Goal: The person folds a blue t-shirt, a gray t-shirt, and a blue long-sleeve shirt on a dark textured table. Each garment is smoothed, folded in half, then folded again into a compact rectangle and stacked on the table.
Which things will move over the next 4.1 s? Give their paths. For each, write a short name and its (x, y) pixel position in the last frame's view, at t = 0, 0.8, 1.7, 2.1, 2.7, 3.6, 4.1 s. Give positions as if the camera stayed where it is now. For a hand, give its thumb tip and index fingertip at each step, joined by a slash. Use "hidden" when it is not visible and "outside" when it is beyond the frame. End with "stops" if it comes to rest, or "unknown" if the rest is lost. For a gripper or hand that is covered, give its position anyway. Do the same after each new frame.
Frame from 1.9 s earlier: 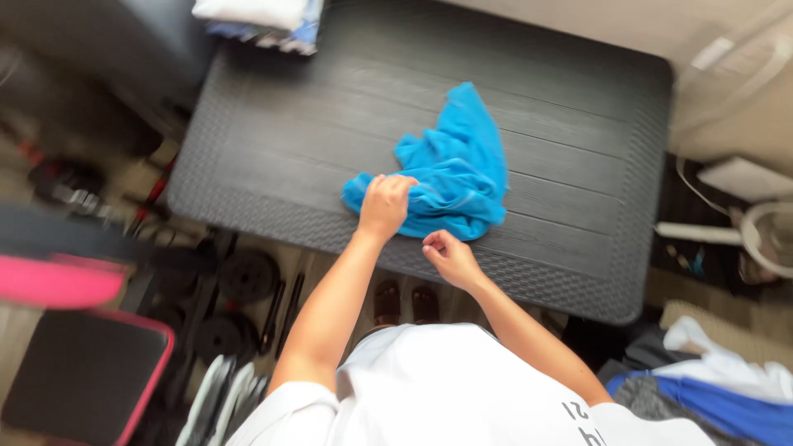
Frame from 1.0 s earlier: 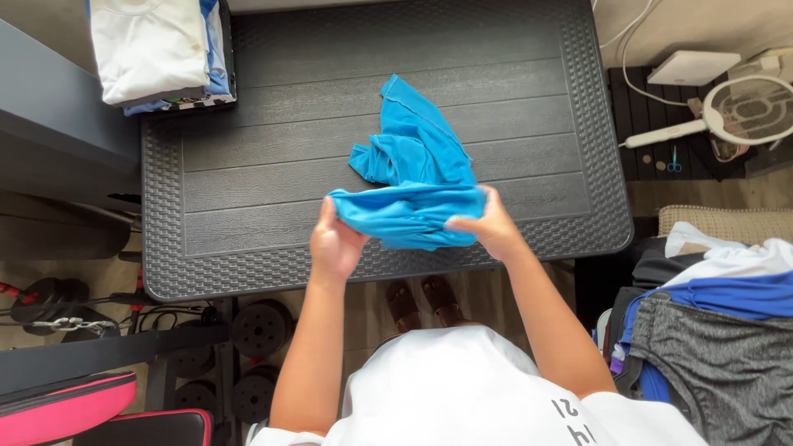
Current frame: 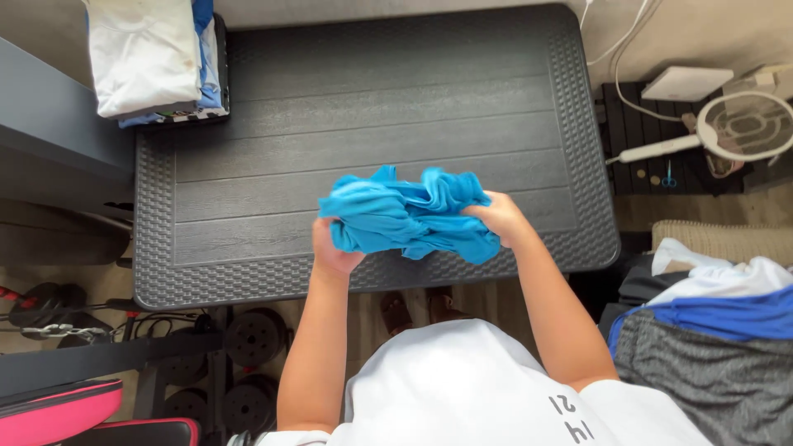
bright blue sleeveless shirt: (409, 213) (444, 193) (431, 202) (423, 212) (440, 149) (413, 179) (410, 171)
left hand: (336, 204)/(361, 193) (338, 205)/(320, 190) (306, 199)/(323, 194) (396, 209)/(396, 199) (274, 198)/(274, 189) (355, 178)/(353, 176) (292, 207)/(286, 193)
right hand: (461, 210)/(458, 201) (478, 162)/(452, 170) (527, 172)/(506, 171) (465, 203)/(457, 189) (613, 113)/(595, 115) (493, 159)/(491, 147) (540, 184)/(546, 158)

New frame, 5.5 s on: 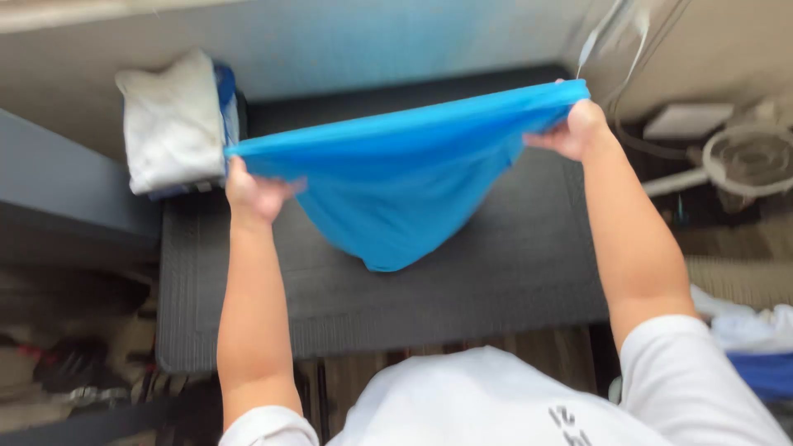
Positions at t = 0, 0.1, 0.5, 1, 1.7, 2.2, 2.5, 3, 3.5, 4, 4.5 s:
bright blue sleeveless shirt: (396, 167) (397, 124) (424, 109) (426, 206) (427, 215) (418, 227) (407, 224) (406, 218) (407, 221) (396, 222) (402, 148)
left hand: (232, 151)/(270, 138) (188, 111)/(221, 88) (256, 186)/(264, 179) (324, 314)/(320, 301) (324, 228)/(321, 232) (303, 263)/(309, 262) (282, 251)/(290, 253) (310, 271)/(304, 269) (290, 266)/(292, 265) (293, 230)/(297, 228) (208, 194)/(194, 173)
right hand: (560, 84)/(535, 92) (593, 19)/(566, 24) (595, 142)/(591, 111) (540, 258)/(543, 239) (518, 204)/(513, 186) (524, 230)/(531, 225) (511, 222)/(504, 225) (502, 270)/(490, 257) (522, 238)/(525, 227) (522, 235)/(503, 229) (616, 96)/(621, 95)

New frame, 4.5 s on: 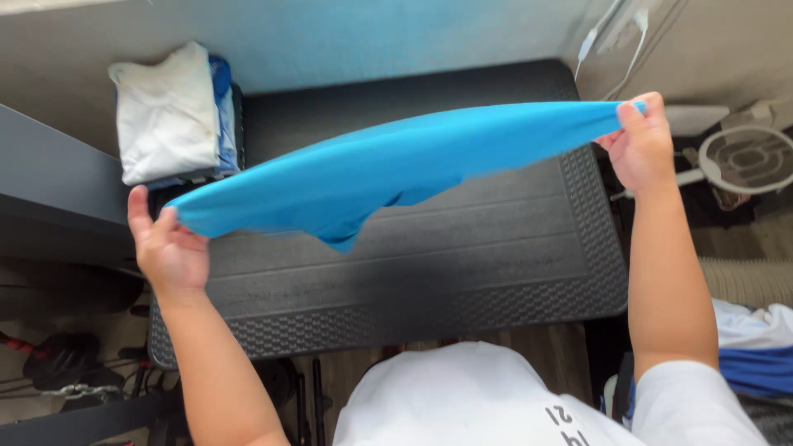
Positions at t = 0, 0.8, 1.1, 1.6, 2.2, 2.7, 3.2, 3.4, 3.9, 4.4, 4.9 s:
bright blue sleeveless shirt: (390, 165) (409, 120) (413, 173) (413, 210) (373, 187) (379, 187) (398, 225) (411, 233) (390, 237) (395, 227) (391, 217)
left hand: (185, 214)/(169, 192) (164, 146)/(169, 136) (268, 253)/(276, 247) (319, 309)/(314, 308) (331, 276)/(329, 270) (327, 277)/(327, 273) (330, 218)/(323, 206) (347, 222)/(339, 212) (250, 237)/(253, 233) (272, 275)/(266, 271) (215, 238)/(224, 239)
right hand: (613, 110)/(617, 109) (654, 85)/(645, 76) (584, 214)/(577, 208) (565, 259)/(560, 258) (360, 144)/(361, 137) (334, 121)/(339, 113) (483, 216)/(477, 206) (516, 236)/(511, 226) (589, 200)/(583, 189) (569, 218)/(564, 215) (600, 176)/(594, 173)

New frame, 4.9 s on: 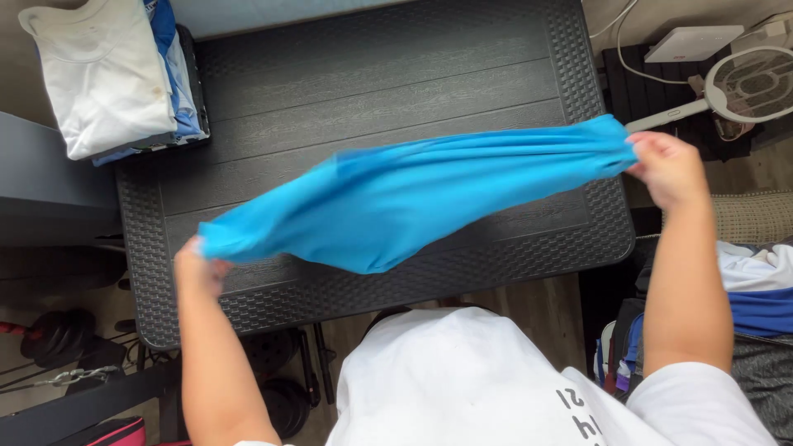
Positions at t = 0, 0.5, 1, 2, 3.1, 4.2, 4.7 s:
bright blue sleeveless shirt: (403, 198) (394, 213) (415, 137) (450, 35) (428, 186) (428, 152) (423, 148)
left hand: (205, 231)/(215, 231) (202, 206)/(212, 208) (97, 161)/(113, 159) (140, 73)/(133, 59) (324, 237)/(321, 224) (288, 99)/(290, 72) (284, 108)/(287, 101)
right hand: (637, 143)/(629, 139) (609, 165)/(604, 152) (743, 70)/(742, 61) outside (608, 213)/(611, 207) (564, 81)/(572, 71) (557, 76)/(558, 72)

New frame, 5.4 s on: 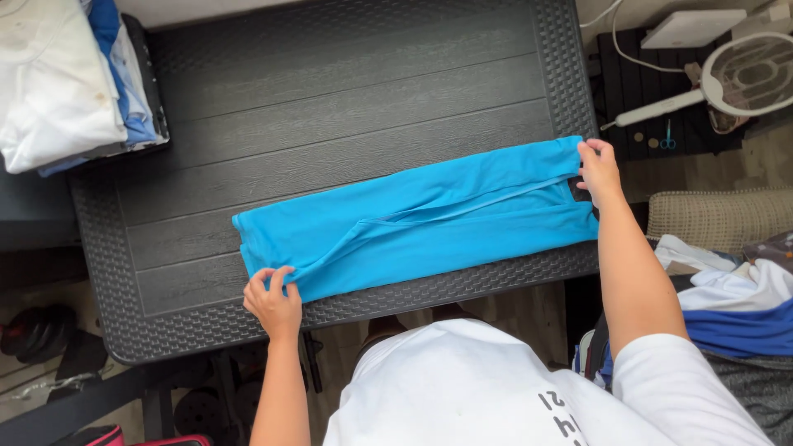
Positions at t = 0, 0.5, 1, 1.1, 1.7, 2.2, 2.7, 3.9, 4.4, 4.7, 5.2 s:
bright blue sleeveless shirt: (419, 221) (417, 234) (422, 235) (421, 239) (422, 233) (444, 247) (472, 228) (350, 283) (370, 266) stops
left hand: (288, 282)/(290, 272) (278, 313)/(278, 305) (285, 293)/(276, 294) (281, 298)/(272, 297) (276, 284)/(253, 279) (331, 289)/(304, 248) (373, 266)/(347, 233) (322, 301)/(312, 249) (397, 283)/(386, 248) (369, 325)/(371, 290) (348, 335)/(350, 306)
right hand: (581, 148)/(588, 144) (574, 137)/(582, 124) (392, 264)/(387, 256) (396, 269)/(393, 263) (411, 308)/(405, 303) (412, 274)/(403, 270) (446, 259)/(449, 229) (434, 294)/(421, 233) (447, 282)/(431, 240) (424, 274)/(438, 266) (428, 291)/(441, 284)

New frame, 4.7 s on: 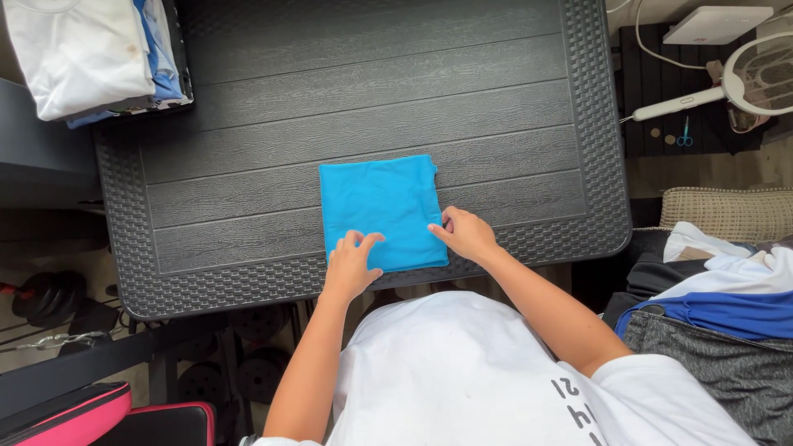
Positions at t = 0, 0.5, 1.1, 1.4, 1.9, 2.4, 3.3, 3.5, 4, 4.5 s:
bright blue sleeveless shirt: (383, 213) (385, 223) (388, 223) (388, 223) (367, 222) (252, 180) (319, 232) (324, 229) (300, 238) outside
left hand: (378, 274)/(381, 240) (357, 284)/(360, 257) (358, 200)/(334, 178) (340, 248)/(309, 240) (316, 256)/(311, 250) (238, 258)/(238, 236) (306, 267)/(279, 275) (309, 262)/(288, 271) (263, 259)/(252, 240) outside
right hand: (433, 230)/(447, 225) (435, 248)/(448, 243) (428, 267)/(427, 192) (380, 188)/(368, 171) (334, 161)/(321, 165) (346, 160)/(321, 155) (360, 205)/(371, 186) (363, 210)/(369, 190) (330, 203)/(327, 199) outside

